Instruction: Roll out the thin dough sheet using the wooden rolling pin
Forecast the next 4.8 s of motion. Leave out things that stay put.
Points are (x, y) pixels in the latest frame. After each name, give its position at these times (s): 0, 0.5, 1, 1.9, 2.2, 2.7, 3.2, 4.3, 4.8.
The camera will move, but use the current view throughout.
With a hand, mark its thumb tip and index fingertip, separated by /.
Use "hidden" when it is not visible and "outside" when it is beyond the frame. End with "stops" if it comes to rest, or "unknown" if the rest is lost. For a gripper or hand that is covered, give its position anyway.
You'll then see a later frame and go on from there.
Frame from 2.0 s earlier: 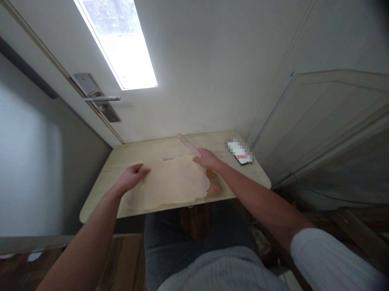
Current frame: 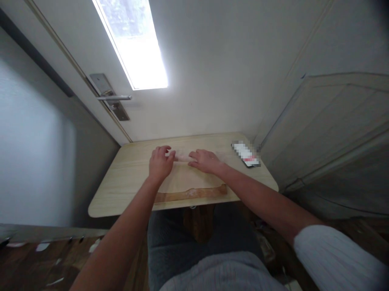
wooden rolling pin: (184, 158) (189, 164) (189, 163) (189, 168) (189, 167) (190, 171) (193, 171) (192, 167) (190, 168)
left hand: (172, 152)/(170, 149) (180, 156)/(180, 155) (183, 152)/(183, 148) (184, 159)/(183, 154) (185, 161)/(184, 156) (185, 166)/(184, 158) (186, 166)/(186, 159) (186, 150)/(183, 148) (185, 154)/(182, 151)
right hand: (189, 165)/(190, 159) (193, 153)/(198, 150) (193, 151)/(196, 147) (193, 159)/(198, 151) (194, 162)/(198, 153) (194, 168)/(199, 157) (195, 165)/(201, 156) (197, 151)/(200, 148) (192, 156)/(194, 149)

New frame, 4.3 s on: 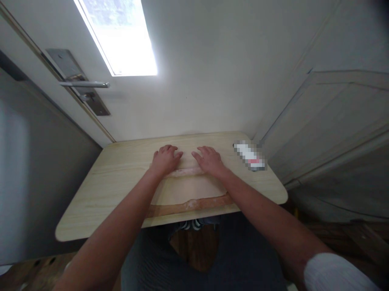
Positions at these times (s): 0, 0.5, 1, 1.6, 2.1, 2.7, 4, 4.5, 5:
wooden rolling pin: (187, 171) (185, 173) (185, 174) (186, 177) (186, 180) (185, 184) (183, 172) stops
thin beige dough sheet: (188, 178) (186, 179) (188, 179) (186, 178) (186, 178) (186, 179) (182, 166) stops
wooden cutting board with metal handle: (188, 187) (188, 187) (188, 187) (188, 187) (188, 187) (188, 187) (183, 174) stops
left hand: (180, 153)/(177, 150) (179, 157)/(176, 153) (179, 159)/(177, 155) (180, 162)/(178, 156) (180, 166)/(179, 158) (181, 172)/(179, 161) (177, 152)/(174, 147) stops
right hand: (193, 153)/(197, 150) (188, 160)/(190, 151) (188, 161)/(191, 151) (189, 166)/(192, 155) (189, 171)/(193, 159) (191, 179)/(194, 164) (186, 155)/(189, 150) (188, 151)/(194, 144) (185, 152)/(192, 144)

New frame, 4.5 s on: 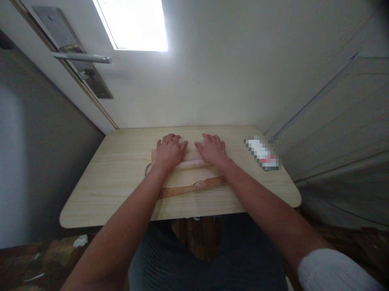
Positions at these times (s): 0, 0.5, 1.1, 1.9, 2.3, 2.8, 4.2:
wooden rolling pin: (191, 164) (192, 165) (193, 166) (192, 168) (193, 169) (194, 171) (195, 179)
left hand: (186, 143)/(182, 139) (187, 144)/(182, 141) (188, 148)/(183, 144) (187, 151)/(184, 144) (188, 153)/(185, 146) (188, 156)/(185, 148) (190, 168)/(188, 159)

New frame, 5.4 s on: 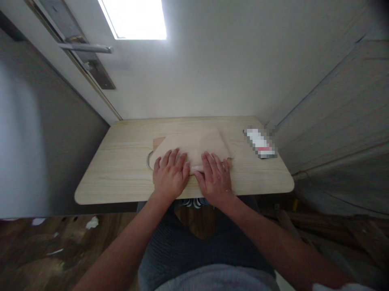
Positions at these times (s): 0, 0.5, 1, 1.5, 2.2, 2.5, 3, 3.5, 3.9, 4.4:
wooden rolling pin: (193, 169) (193, 171) (191, 164) (189, 154) (188, 150) (189, 152) (190, 157) (192, 166) (194, 171) (184, 165)
left hand: (189, 165)/(187, 155) (188, 169)/(187, 157) (187, 155)/(186, 144) (184, 137)/(182, 131) (182, 134)/(181, 129) (184, 139)/(183, 132) (188, 149)/(186, 140) (190, 159)/(188, 149) (194, 175)/(190, 159) (172, 170)/(172, 163)
right hand: (197, 173)/(202, 155) (197, 179)/(202, 160) (195, 160)/(198, 147) (190, 140)/(193, 129) (189, 136)/(193, 126) (191, 140)/(194, 129) (192, 150)/(197, 138) (195, 163)/(199, 148) (197, 179)/(200, 163) (196, 172)/(200, 166)

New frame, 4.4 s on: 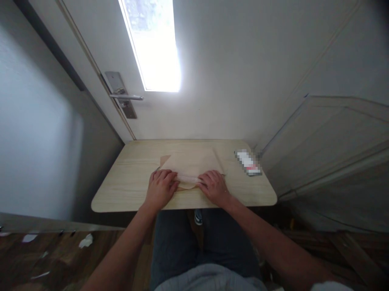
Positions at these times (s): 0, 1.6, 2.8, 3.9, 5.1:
wooden rolling pin: (187, 179) (183, 163) (184, 172) (178, 163) (180, 169)
left hand: (178, 182)/(177, 177) (181, 151)/(180, 149) (180, 166)/(180, 159) (172, 150)/(171, 147) (176, 162)/(176, 155)
right hand: (197, 185)/(200, 180) (187, 153)/(191, 146) (184, 175)/(189, 162) (183, 164)/(184, 160) (180, 168)/(185, 158)

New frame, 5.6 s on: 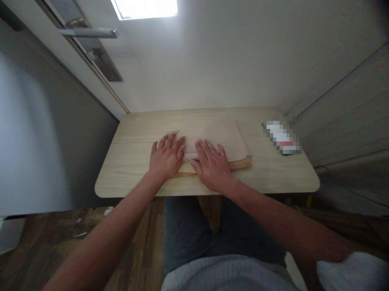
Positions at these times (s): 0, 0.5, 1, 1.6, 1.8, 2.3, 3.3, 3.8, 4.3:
wooden rolling pin: (190, 157) (190, 162) (191, 167) (192, 164) (191, 157) (190, 145) (189, 149) (190, 153) (190, 159)
left hand: (184, 149)/(185, 138) (184, 156)/(187, 145) (184, 169)/(187, 154) (184, 164)/(186, 148) (185, 151)/(185, 139) (185, 133)/(182, 121) (182, 129)/(179, 122) (183, 137)/(180, 127) (185, 144)/(180, 132)
right hand: (193, 161)/(195, 144) (187, 179)/(196, 153) (190, 194)/(198, 166) (190, 188)/(198, 160) (191, 170)/(196, 148) (193, 131)/(198, 121) (194, 134)/(200, 121) (196, 142)/(200, 127) (195, 151)/(200, 137)

